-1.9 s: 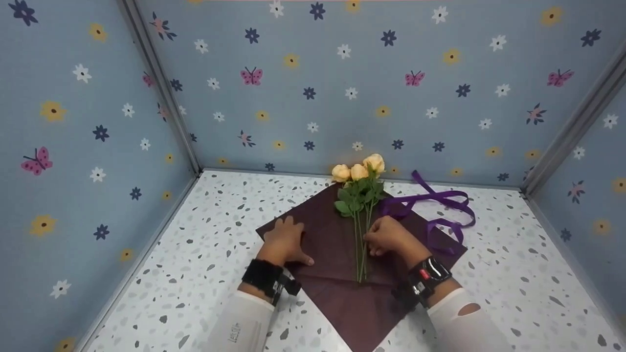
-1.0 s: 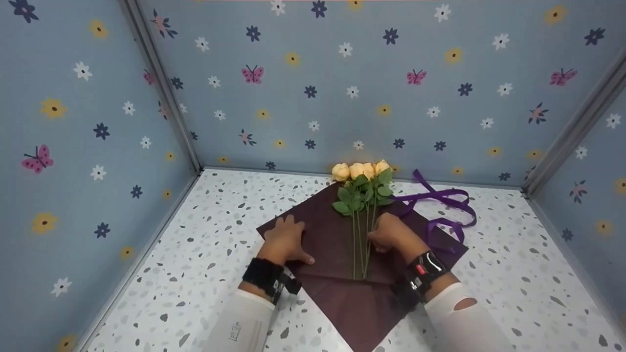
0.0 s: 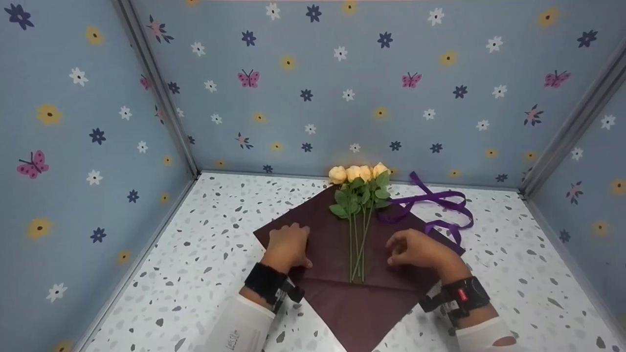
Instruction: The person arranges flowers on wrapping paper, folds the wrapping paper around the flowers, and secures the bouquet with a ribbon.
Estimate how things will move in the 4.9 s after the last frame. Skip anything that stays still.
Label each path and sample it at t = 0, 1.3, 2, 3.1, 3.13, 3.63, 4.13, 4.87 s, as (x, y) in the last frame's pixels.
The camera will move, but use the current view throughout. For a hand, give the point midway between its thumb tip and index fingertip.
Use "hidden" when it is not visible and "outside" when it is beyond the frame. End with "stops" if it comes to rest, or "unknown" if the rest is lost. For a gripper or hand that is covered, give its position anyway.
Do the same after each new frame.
maroon and red wrapping paper: (356, 257) (356, 257) (356, 257) (357, 255) (357, 255) (358, 249) (358, 244) (358, 243)
left hand: (302, 246) (319, 288) (319, 286) (318, 275) (318, 275) (322, 280) (325, 250) (325, 267)
right hand: (381, 251) (388, 257) (382, 268) (380, 283) (380, 283) (386, 278) (390, 264) (399, 249)

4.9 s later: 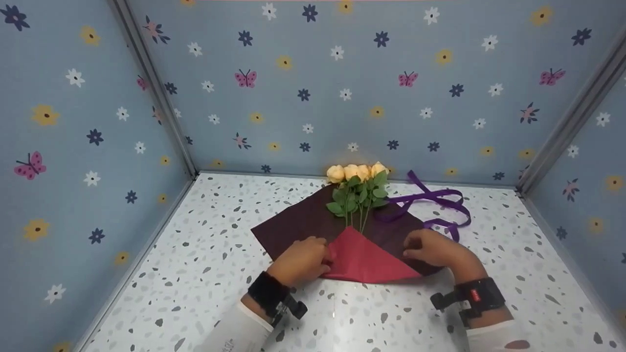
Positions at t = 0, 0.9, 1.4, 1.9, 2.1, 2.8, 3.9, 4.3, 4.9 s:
purple ribbon: (434, 203) (436, 202) (455, 207) (475, 213) (483, 217) stops
right hand: (397, 247) (405, 222) unknown

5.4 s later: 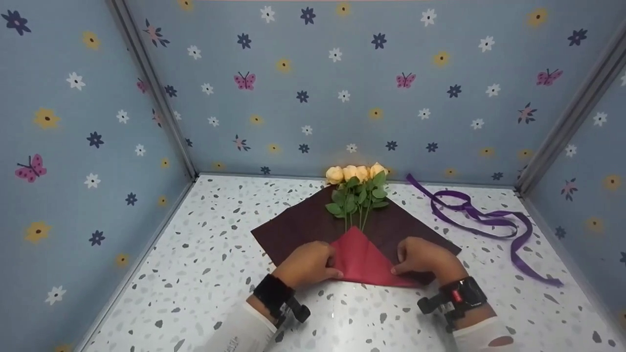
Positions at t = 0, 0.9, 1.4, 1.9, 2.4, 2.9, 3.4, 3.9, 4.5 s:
left hand: (328, 269) (327, 273) (307, 271) (299, 269) (294, 269) (280, 265) (279, 262) (265, 230) (261, 231)
right hand: (391, 264) (376, 278) (386, 279) (407, 278) (418, 277) (418, 277) (406, 266) (348, 270) (341, 273)

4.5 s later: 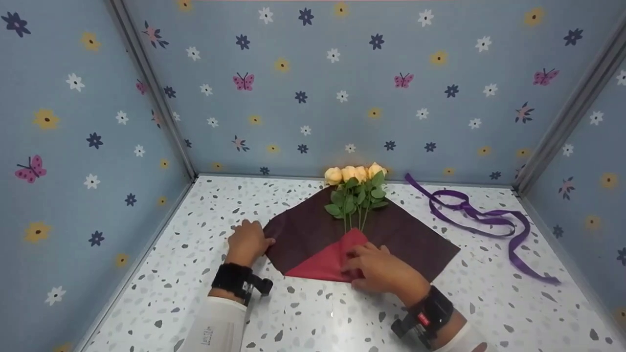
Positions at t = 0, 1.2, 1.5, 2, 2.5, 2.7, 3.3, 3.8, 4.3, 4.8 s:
maroon and red wrapping paper: (356, 242) (364, 238) (369, 236) (374, 235) (362, 239) (359, 240) (360, 239) (361, 239) (366, 237) (372, 236)
left hand: (260, 231) (301, 202) (316, 204) (338, 212) (326, 220) (301, 223) (260, 228) (262, 230) (280, 199) (296, 195)
right hand: (340, 272) (337, 271) (334, 268) (340, 251) (334, 262) (339, 269) (337, 267) (336, 268) (335, 269) (332, 272)

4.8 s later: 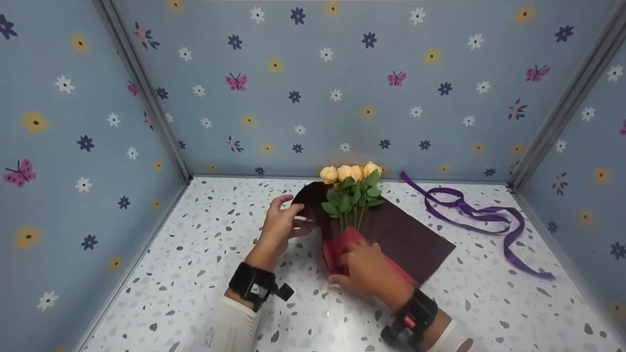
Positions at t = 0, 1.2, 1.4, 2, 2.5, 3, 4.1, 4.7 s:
maroon and red wrapping paper: (367, 235) (374, 231) (375, 231) (380, 231) (384, 234) stops
left hand: (291, 196) (329, 242) (335, 246) (345, 248) (352, 251) (362, 256) (364, 263) (360, 260)
right hand: (328, 271) (339, 250) (339, 245) (357, 238) (383, 250) (388, 250) unknown

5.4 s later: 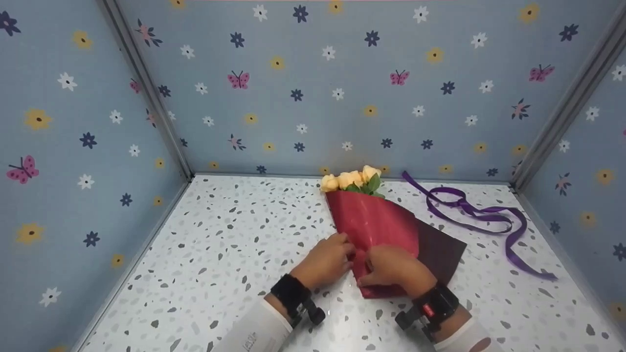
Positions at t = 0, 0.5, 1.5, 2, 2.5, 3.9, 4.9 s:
left hand: (347, 255) (337, 242) (326, 211) (330, 212) (330, 214) (347, 243) (357, 260)

